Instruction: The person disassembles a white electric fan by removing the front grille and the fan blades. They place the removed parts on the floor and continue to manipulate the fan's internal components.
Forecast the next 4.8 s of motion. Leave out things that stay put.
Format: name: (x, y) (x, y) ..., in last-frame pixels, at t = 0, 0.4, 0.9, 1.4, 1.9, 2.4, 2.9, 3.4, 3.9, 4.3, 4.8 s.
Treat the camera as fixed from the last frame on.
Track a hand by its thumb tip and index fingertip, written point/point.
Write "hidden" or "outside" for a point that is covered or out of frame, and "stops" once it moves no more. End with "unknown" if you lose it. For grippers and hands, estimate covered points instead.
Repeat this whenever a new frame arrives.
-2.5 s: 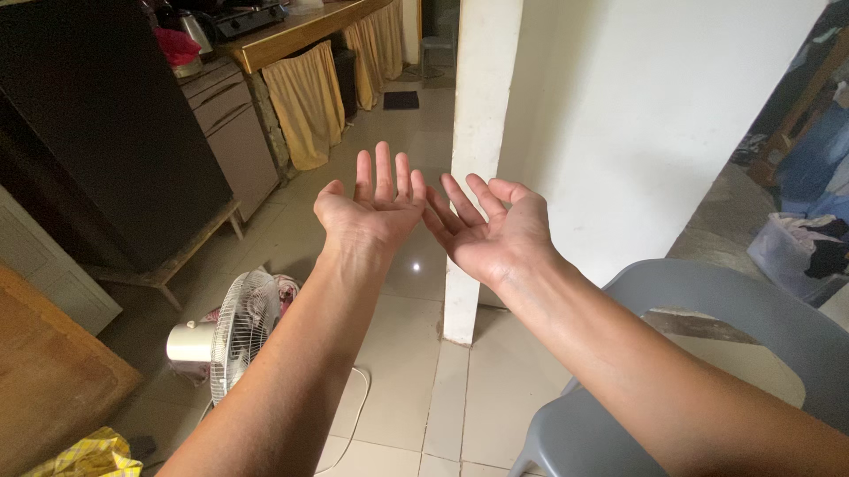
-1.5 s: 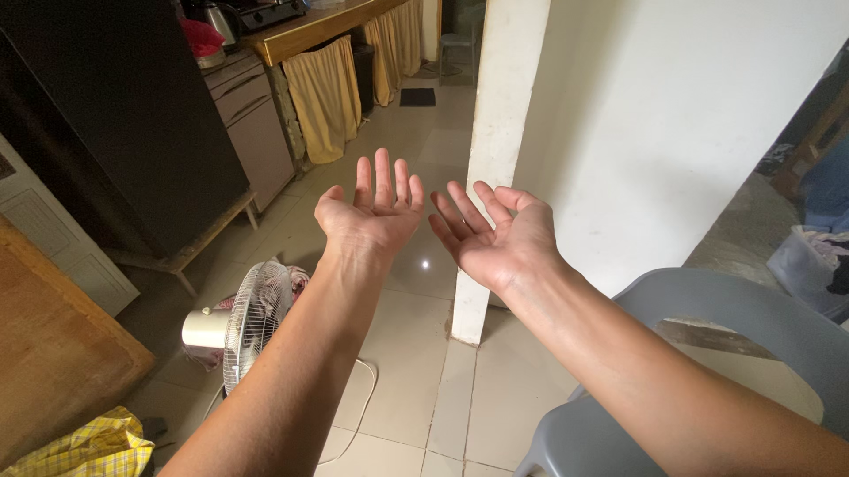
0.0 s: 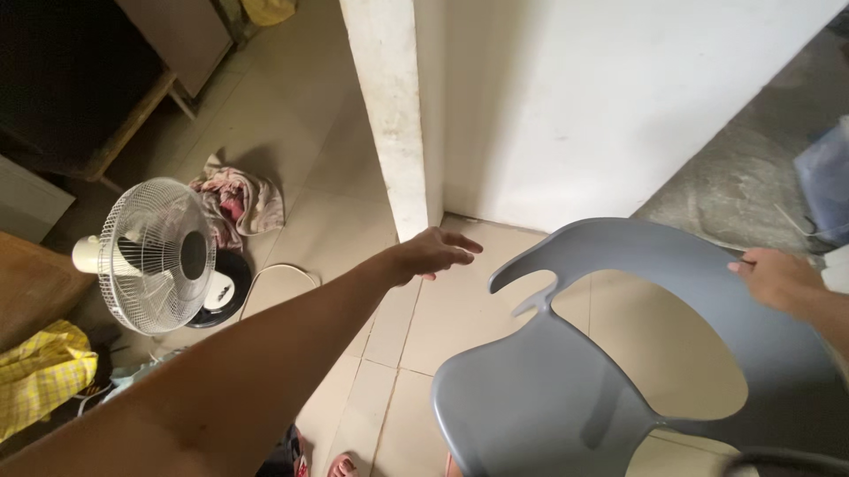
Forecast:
gray plastic chair: (610, 364) (566, 303) (543, 274) (565, 305) stops
white electric desk fan: (162, 258) (162, 258) (162, 258) (162, 258) (202, 278) (229, 280) (229, 270) (236, 262) (254, 242) (307, 231) (360, 221)
left hand: (472, 260)/(479, 252) (455, 257)/(456, 243) (414, 240)/(412, 221) (219, 287)/(227, 273) (88, 361)/(92, 351) (84, 290)/(81, 298) (135, 283)/(121, 286) (124, 287)/(122, 287) (13, 300)/(51, 309) (9, 196)/(73, 213) (52, 127)/(105, 138)
right hand: (727, 266)/(742, 271) (615, 167)/(619, 175) (572, 133)/(576, 127) (433, 195)/(441, 187) (145, 237)/(142, 241) (141, 235)/(137, 240) (155, 250)/(155, 250) (165, 252)/(166, 250) (149, 210)/(162, 212) (212, 150)/(215, 172) (352, 118)/(341, 145)

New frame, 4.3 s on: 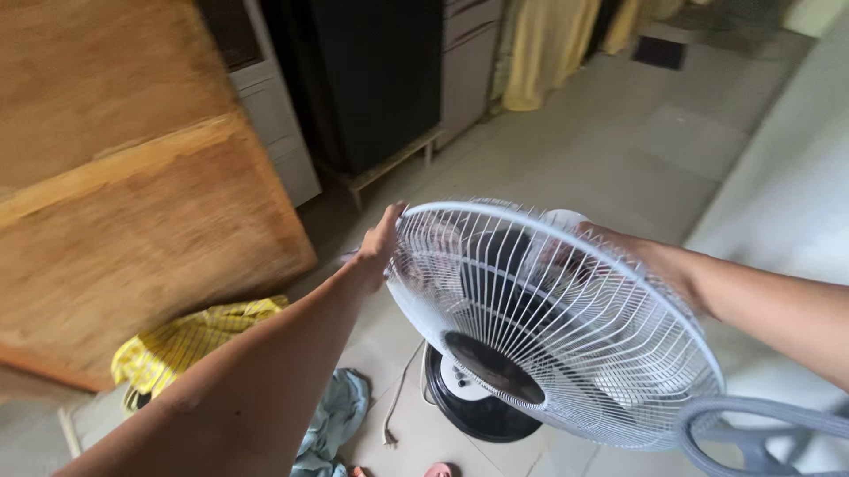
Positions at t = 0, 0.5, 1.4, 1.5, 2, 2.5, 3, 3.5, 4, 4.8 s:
white electric desk fan: (544, 325) (640, 361) outside outside outside outside outside outside outside hidden
left hand: (399, 208)/(408, 230) (507, 190)/(501, 200) outside/(765, 313) outside/(790, 341) outside/(814, 404) (759, 383)/(748, 384) (835, 402)/(758, 377) outside outside unknown
right hand: (578, 245)/(560, 261) (772, 289)/(722, 301) outside outside outside outside outside outside unknown

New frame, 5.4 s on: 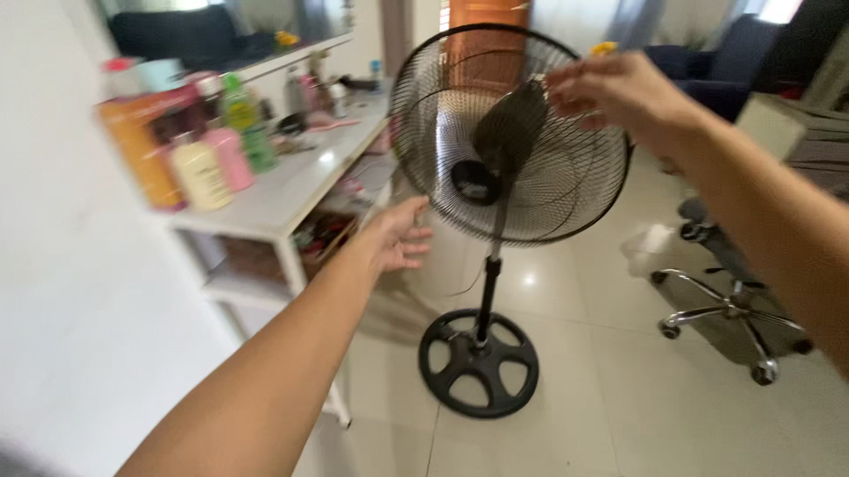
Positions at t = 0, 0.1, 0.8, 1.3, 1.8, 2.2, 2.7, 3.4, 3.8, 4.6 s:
black pedestal fan: (504, 179) (504, 179) (504, 208) (476, 196) (491, 165) (516, 154) (563, 125) hidden hidden hidden
left hand: (425, 197)/(421, 210) (446, 190)/(442, 206) (422, 164)/(456, 204) (421, 168)/(452, 192) (435, 150)/(460, 181) (434, 150)/(454, 187) (371, 196)/(368, 225) unknown
right hand: (563, 89)/(547, 84) (586, 96)/(570, 86) (542, 47)/(531, 61) (487, 58)/(476, 67) (495, 37)/(482, 48) (500, 20)/(491, 44) (416, 107)/(386, 97) unknown

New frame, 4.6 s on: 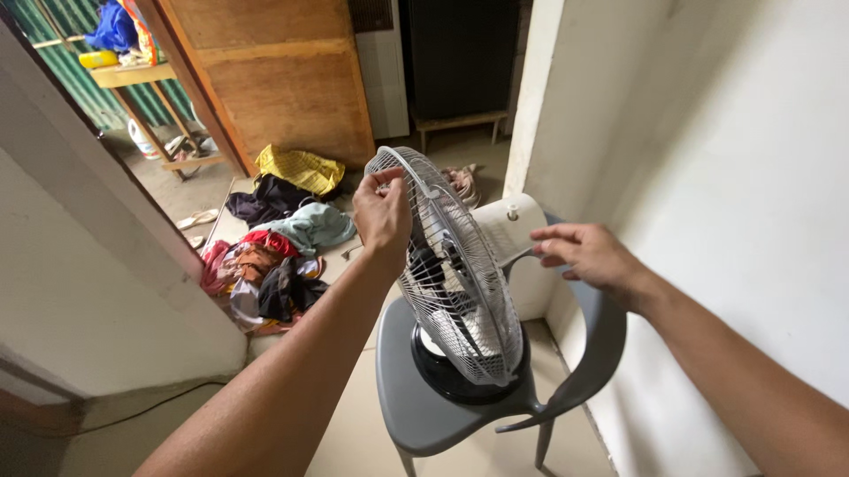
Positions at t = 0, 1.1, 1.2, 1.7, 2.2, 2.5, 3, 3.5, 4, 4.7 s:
white electric desk fan: (458, 272) (459, 265) (458, 264) (457, 263) (417, 255) (408, 245) (393, 222) (383, 219) (378, 216) (369, 212)
left hand: (400, 184)/(400, 177) (449, 208)/(376, 201) (453, 204)/(378, 196) (439, 207)/(376, 187) (392, 182)/(395, 154) (400, 173)/(399, 155) (400, 171)/(403, 164) (390, 169)/(398, 162) (390, 167)/(398, 162) (398, 126)/(409, 127)
right hand: (549, 242)/(534, 238) (425, 190)/(446, 205) (429, 189)/(447, 203) (440, 174)/(462, 200) (407, 183)/(425, 199) (409, 179)/(434, 203) (404, 180)/(428, 210) (400, 181)/(418, 211) (409, 184)/(423, 205) (385, 134)/(406, 152)

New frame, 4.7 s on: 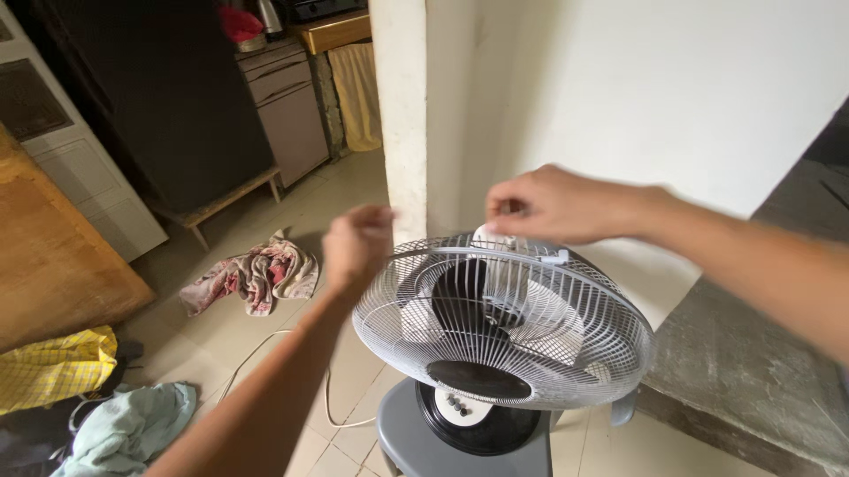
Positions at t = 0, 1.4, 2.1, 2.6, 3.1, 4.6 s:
left hand: (391, 221)/(393, 216) (370, 253)/(375, 293) (396, 287)/(375, 301) (401, 280)/(378, 294) (400, 278)/(377, 294) (399, 288)/(383, 308)
right hand: (488, 234)/(505, 241) (422, 239)/(435, 239) (372, 284)/(388, 267) (374, 277)/(381, 279) (373, 272)/(384, 272) (363, 282)/(379, 270)

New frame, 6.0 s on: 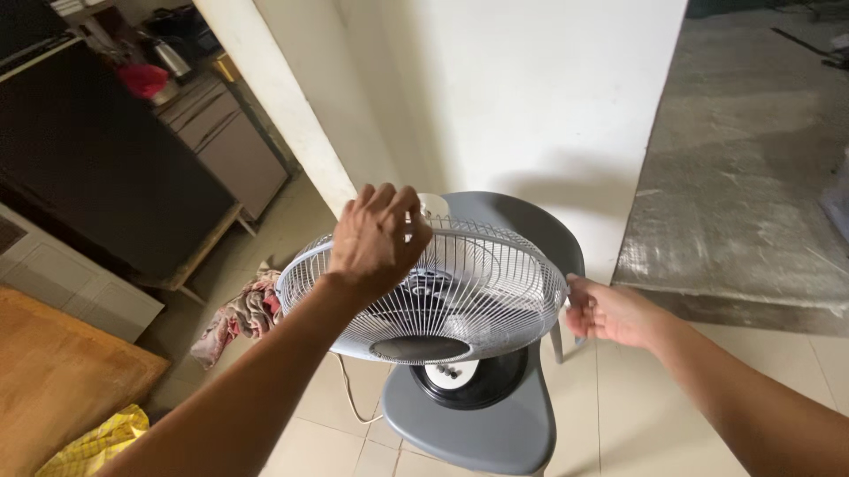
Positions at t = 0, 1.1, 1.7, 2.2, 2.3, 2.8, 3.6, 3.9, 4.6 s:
left hand: (420, 220)/(409, 218) (453, 238)/(418, 228) (443, 241)/(406, 233) (446, 243)/(408, 232) (445, 244)/(407, 233) (442, 244)/(406, 234) (430, 241)/(396, 234) stops
right hand: (576, 283)/(571, 302) (558, 293)/(576, 311) (562, 291)/(582, 317) (559, 298)/(571, 315) (560, 297)/(568, 314) (560, 299)/(578, 318) (559, 295)/(579, 316) (559, 293)/(574, 316) (560, 294)/(564, 306)

